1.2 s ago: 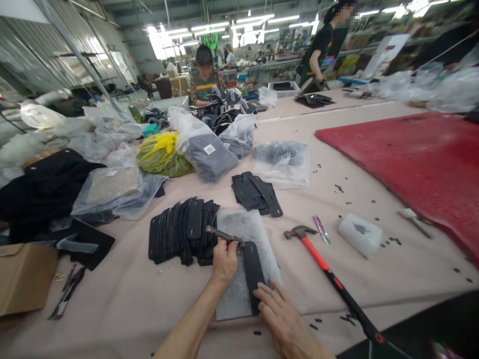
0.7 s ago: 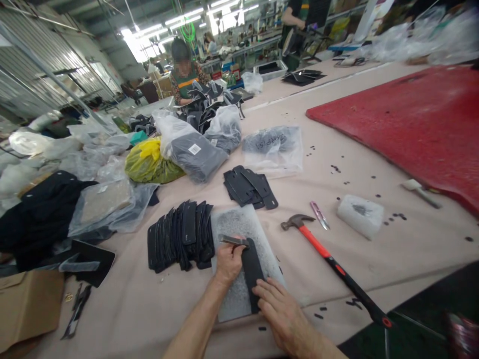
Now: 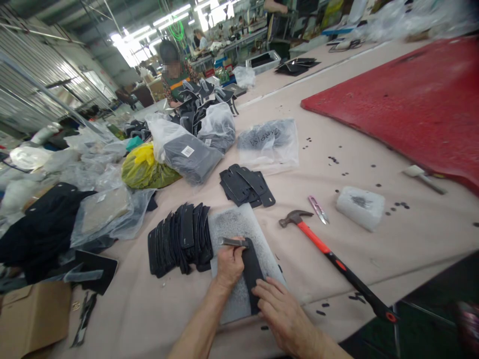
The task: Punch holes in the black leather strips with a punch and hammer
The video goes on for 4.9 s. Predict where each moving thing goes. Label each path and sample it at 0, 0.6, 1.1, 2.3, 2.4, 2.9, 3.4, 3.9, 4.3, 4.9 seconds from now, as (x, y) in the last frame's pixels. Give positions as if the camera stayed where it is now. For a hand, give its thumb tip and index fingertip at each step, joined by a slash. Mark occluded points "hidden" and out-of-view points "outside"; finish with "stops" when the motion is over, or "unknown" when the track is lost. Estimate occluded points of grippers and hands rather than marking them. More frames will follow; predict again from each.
red and black claw hammer: (331, 255) (325, 257) (300, 249) (313, 244) (318, 244) stops
metal hole punch: (234, 242) (241, 242) (243, 240) (242, 239) (241, 239) (217, 230) (212, 252) (221, 258) (218, 244) (225, 248)
black leather strip: (253, 271) (253, 280) (253, 280) (253, 280) (253, 280) (251, 274) (247, 253) (244, 245) (238, 234) (239, 233)
left hand: (240, 245)/(246, 242) (242, 247)/(246, 244) (241, 248)/(246, 248) (242, 247)/(245, 248) (241, 247)/(245, 247) (226, 233)/(229, 235) (225, 255)/(228, 251) (231, 263)/(236, 259) (228, 248)/(233, 245) (236, 250)/(239, 246)
right hand: (267, 311)/(256, 311) (331, 268)/(336, 272) (294, 269)/(307, 273) (311, 245)/(310, 244) (294, 255)/(289, 236) (262, 321)/(244, 277) (242, 253)/(235, 235) (257, 271)/(247, 249) (251, 259)/(244, 242) (254, 257)/(246, 241)

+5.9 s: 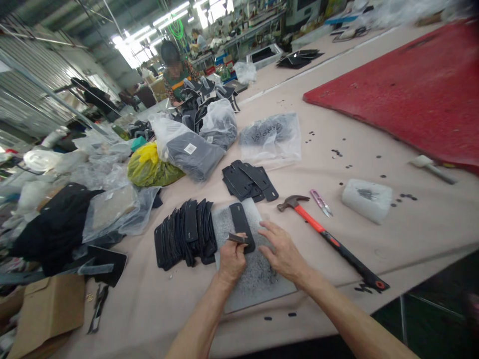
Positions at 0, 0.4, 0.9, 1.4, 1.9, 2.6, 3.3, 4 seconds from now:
red and black claw hammer: (326, 234) (319, 237) (299, 231) (284, 256) (323, 232) (323, 245) stops
metal hole punch: (238, 238) (241, 236) (244, 233) (244, 238) (246, 231) (236, 234) (214, 237) (214, 236)
left hand: (241, 242)/(247, 236) (243, 244)/(248, 238) (243, 245)/(247, 245) (243, 245)/(247, 246) (243, 245)/(247, 246) (237, 240)/(243, 236) (224, 238)/(228, 237) (222, 239)/(226, 239)
right hand: (266, 244)/(258, 231) (317, 242)/(320, 239) (290, 249)/(305, 258) (282, 259)/(303, 271) (307, 246)/(322, 254) (253, 250)/(245, 240) (243, 248)/(246, 230) (257, 238)/(260, 239)

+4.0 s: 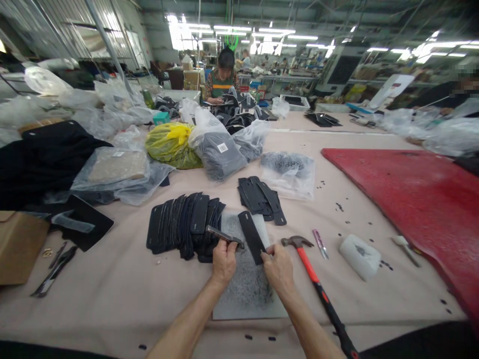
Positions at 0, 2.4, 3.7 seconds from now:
metal hole punch: (225, 236) (144, 354) outside
black leather strip: (252, 237) (267, 204) (267, 204)
pink thread snips: (320, 243) (265, 239) (136, 346)
left hand: (233, 242)/(236, 244) (154, 349)/(153, 344) outside
right hand: (266, 254)/(268, 256) (260, 236)/(261, 236) outside

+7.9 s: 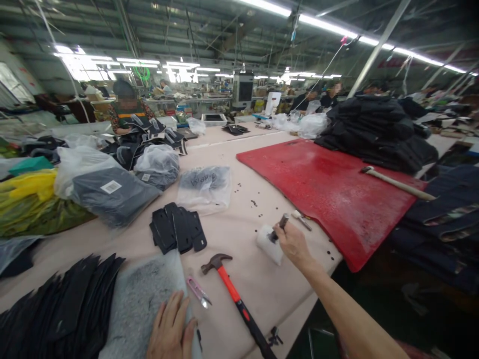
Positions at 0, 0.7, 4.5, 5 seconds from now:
metal hole punch: (279, 227) (290, 220) hidden hidden
black leather strip: hidden hidden (73, 307) (62, 309)
right hand: (276, 224)/(277, 228) (278, 222)/(278, 223) (80, 297)/(64, 302) (59, 297)/(66, 298)

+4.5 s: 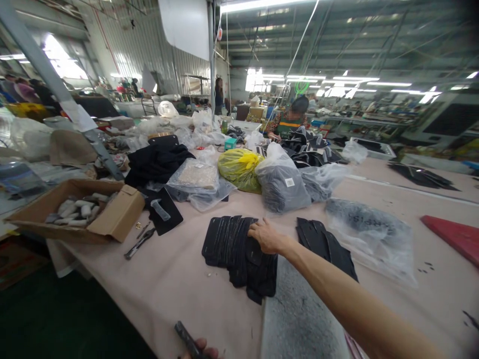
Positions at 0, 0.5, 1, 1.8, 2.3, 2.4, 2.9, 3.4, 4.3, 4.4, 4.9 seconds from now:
metal hole punch: hidden hidden hidden (316, 289) (322, 297) (323, 297) (328, 307) (330, 309) (337, 314) stops
black leather strip: (254, 245) (260, 245) (342, 356) outside outside outside outside outside outside outside outside
right hand: (261, 243)/(249, 237) (262, 236)/(261, 238) (345, 333)/(343, 316) outside/(335, 341) outside/(339, 347) outside/(340, 347) outside/(340, 345) outside/(340, 345) outside/(336, 346) outside/(336, 346) outside/(334, 344)

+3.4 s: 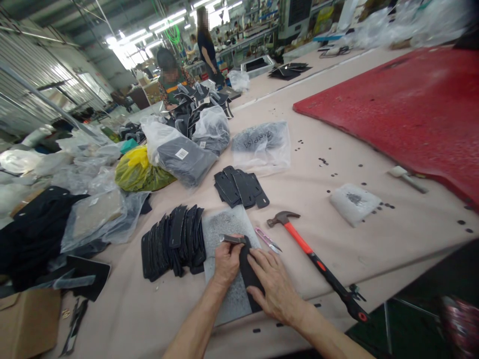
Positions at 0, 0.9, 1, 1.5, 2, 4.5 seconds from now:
red and black claw hammer: (311, 253) (311, 253) (311, 253) (311, 253) (305, 248) (317, 238)
right hand: (255, 286)/(247, 257) (254, 286)/(245, 260) (253, 286)/(245, 261) (252, 286)/(245, 260) (294, 249)/(296, 238) (248, 254)/(248, 250)

